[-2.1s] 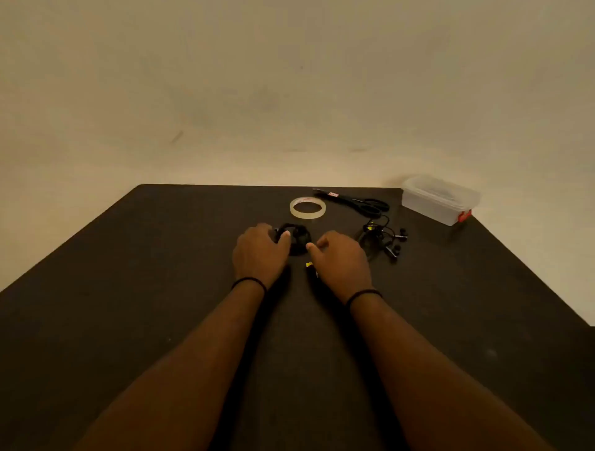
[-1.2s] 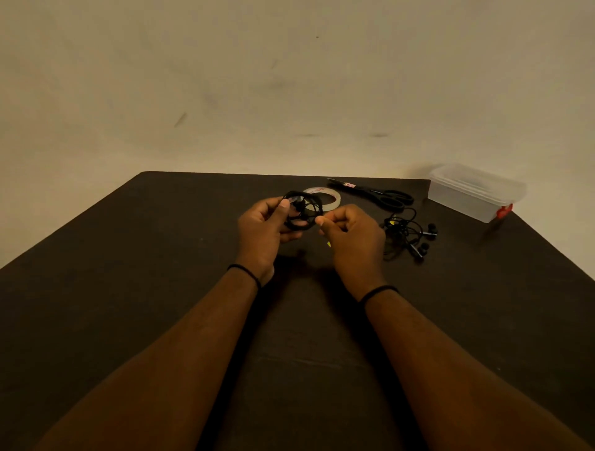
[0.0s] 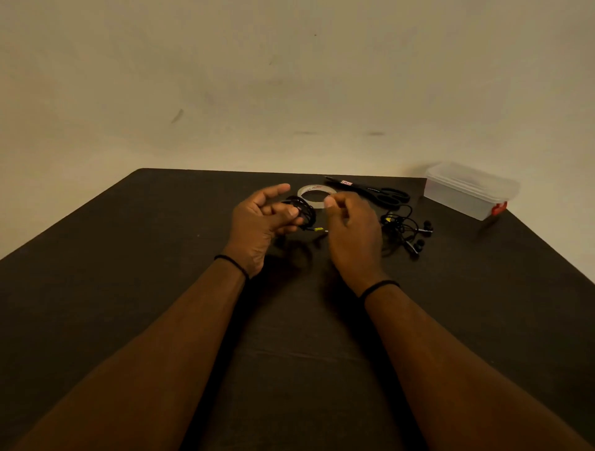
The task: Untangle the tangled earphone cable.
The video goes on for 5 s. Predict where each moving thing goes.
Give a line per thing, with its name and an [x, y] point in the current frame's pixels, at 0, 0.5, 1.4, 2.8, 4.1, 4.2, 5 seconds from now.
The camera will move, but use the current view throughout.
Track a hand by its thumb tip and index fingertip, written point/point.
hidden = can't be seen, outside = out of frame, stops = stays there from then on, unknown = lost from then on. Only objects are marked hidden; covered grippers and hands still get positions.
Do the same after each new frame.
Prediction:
black wired earphones with yellow tag: [299, 213] [316, 218] [314, 220] [301, 227] [285, 236] [281, 231] [319, 217]
left hand: [295, 211]/[289, 187] [303, 206]/[294, 198] [291, 202]/[300, 189] [279, 203]/[289, 203] [278, 193]/[286, 199] [259, 185]/[267, 190] [205, 189]/[220, 200]
right hand: [327, 200]/[325, 202] [338, 201]/[332, 204] [333, 203]/[323, 196] [309, 221]/[317, 215] [298, 238]/[304, 234] [297, 239]/[299, 233] [342, 211]/[340, 208]

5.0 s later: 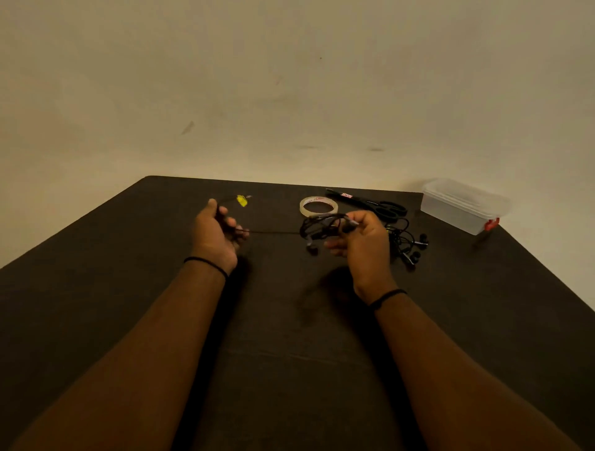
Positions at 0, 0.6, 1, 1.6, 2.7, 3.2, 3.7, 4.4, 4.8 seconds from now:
black wired earphones with yellow tag: [321, 228] [317, 227] [327, 224] [321, 239] [311, 244] [279, 237] [278, 222] [306, 228] [299, 250]
left hand: [214, 198]/[228, 209] [289, 197]/[295, 204] [298, 217]/[301, 200] [312, 222]/[320, 217] [308, 228]/[310, 220] [272, 213]/[278, 215] [263, 205]/[271, 204] [281, 212]/[289, 211] [281, 211]/[289, 202]
right hand: [343, 222]/[341, 220] [337, 226]/[338, 231] [344, 228]/[342, 231] [334, 236]/[332, 237] [316, 223]/[315, 222] [303, 240]/[313, 252] [335, 232]/[337, 218] [332, 207]/[327, 204] [330, 209]/[323, 206]

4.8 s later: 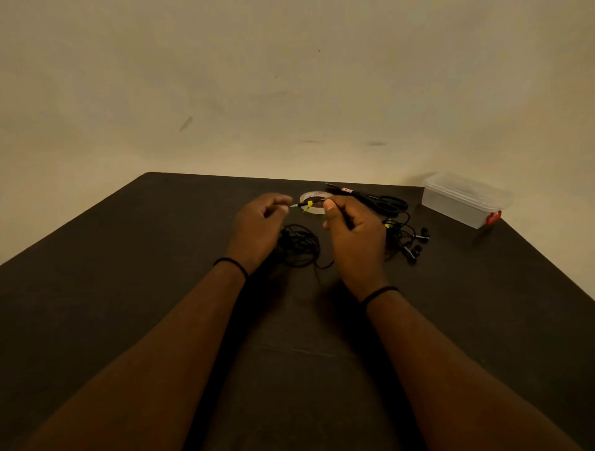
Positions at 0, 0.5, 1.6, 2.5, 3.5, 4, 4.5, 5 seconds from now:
black wired earphones with yellow tag: [299, 245] [275, 218] [271, 201] [278, 211] [293, 214] [303, 217] [246, 212] [269, 221]
left hand: [280, 206]/[289, 197] [268, 203]/[269, 196] [243, 181]/[246, 188] [266, 193]/[272, 180] [279, 199]/[292, 190] [303, 200]/[305, 190] [238, 209]/[236, 191] [266, 209]/[264, 208]
right hand: [330, 202]/[323, 200] [355, 213]/[348, 229] [323, 209]/[319, 215] [314, 214]/[313, 220] [306, 226]/[306, 223] [311, 213]/[312, 225] [343, 182]/[319, 210] [258, 240]/[278, 217]

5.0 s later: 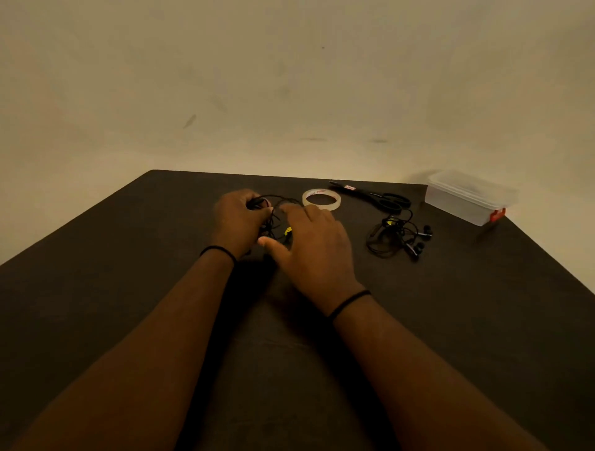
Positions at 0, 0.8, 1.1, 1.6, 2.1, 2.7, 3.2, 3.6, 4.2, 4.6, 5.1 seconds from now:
black wired earphones with yellow tag: [271, 218] [278, 216] [292, 221] [270, 221] [282, 225] [290, 229] [266, 201] [280, 229] [279, 244] [282, 247] [281, 250]
left hand: [269, 206]/[267, 204] [271, 198]/[270, 200] [295, 208]/[298, 205] [263, 210]/[262, 208] [288, 206]/[288, 200] [287, 206]/[297, 208] [224, 193]/[223, 180] [270, 224]/[290, 212] [267, 223]/[285, 210] [269, 225]/[286, 213] [274, 221]/[286, 210]
right hand: [260, 235]/[281, 213] [334, 193]/[332, 193] [326, 194]/[322, 196] [318, 192]/[320, 195] [326, 213]/[335, 190] [324, 206]/[325, 208] [356, 195]/[351, 203] [331, 199]/[328, 201] [342, 221]/[331, 199] [313, 205]/[319, 187] [280, 235]/[282, 237]

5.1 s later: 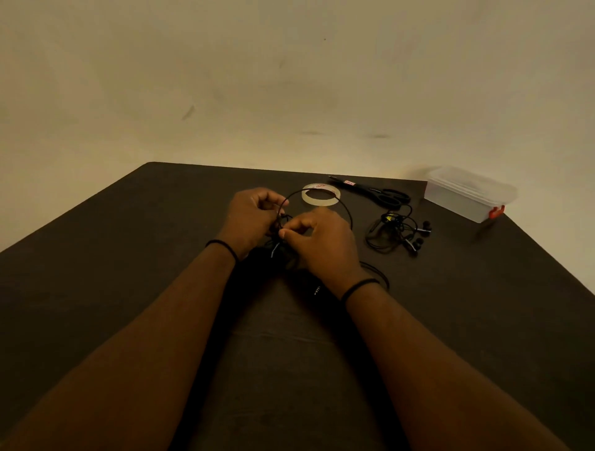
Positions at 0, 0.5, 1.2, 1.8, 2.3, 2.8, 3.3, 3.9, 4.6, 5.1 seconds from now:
black wired earphones with yellow tag: [280, 244] [303, 235] [264, 216] [277, 239] [257, 229] [268, 244] [270, 240] [229, 225] [246, 217] [277, 216]
left hand: [274, 214]/[285, 204] [299, 208]/[300, 210] [225, 205]/[232, 195] [257, 179]/[263, 187] [233, 191]/[240, 191] [269, 184]/[272, 191] [272, 190]/[276, 196] [185, 193]/[192, 189] [212, 174]/[220, 170] [259, 160]/[281, 185]
right hand: [279, 229]/[281, 231] [304, 215]/[304, 219] [355, 171]/[355, 219] [310, 208]/[314, 206] [395, 168]/[376, 182] [289, 229]/[287, 205] [289, 219]/[292, 211] [398, 205]/[393, 205] [254, 245]/[257, 248] [294, 211]/[298, 217]

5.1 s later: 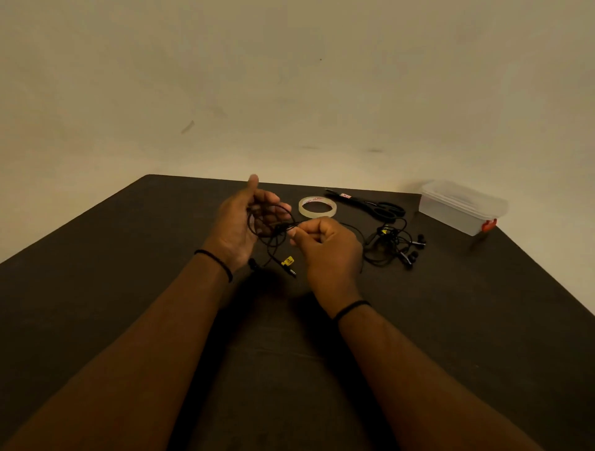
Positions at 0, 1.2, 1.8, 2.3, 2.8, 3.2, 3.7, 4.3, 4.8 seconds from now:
black wired earphones with yellow tag: [274, 231] [292, 257] [288, 270] [273, 259] [287, 260] [280, 266] [286, 240] [253, 220] [252, 200]
left hand: [257, 176]/[278, 200] [239, 183]/[249, 173] [246, 171]/[259, 172] [208, 190]/[199, 193] [295, 239]/[286, 240] [293, 244]/[289, 246] [277, 235]/[275, 239] [242, 204]/[242, 209] [235, 181]/[241, 191]
right hand: [290, 226]/[295, 232] [313, 249]/[307, 237] [282, 237]/[286, 248] [345, 203]/[334, 210] [309, 224]/[316, 217] [298, 272]/[300, 251] [326, 217]/[327, 210] [312, 240]/[325, 257] [271, 268]/[282, 223]

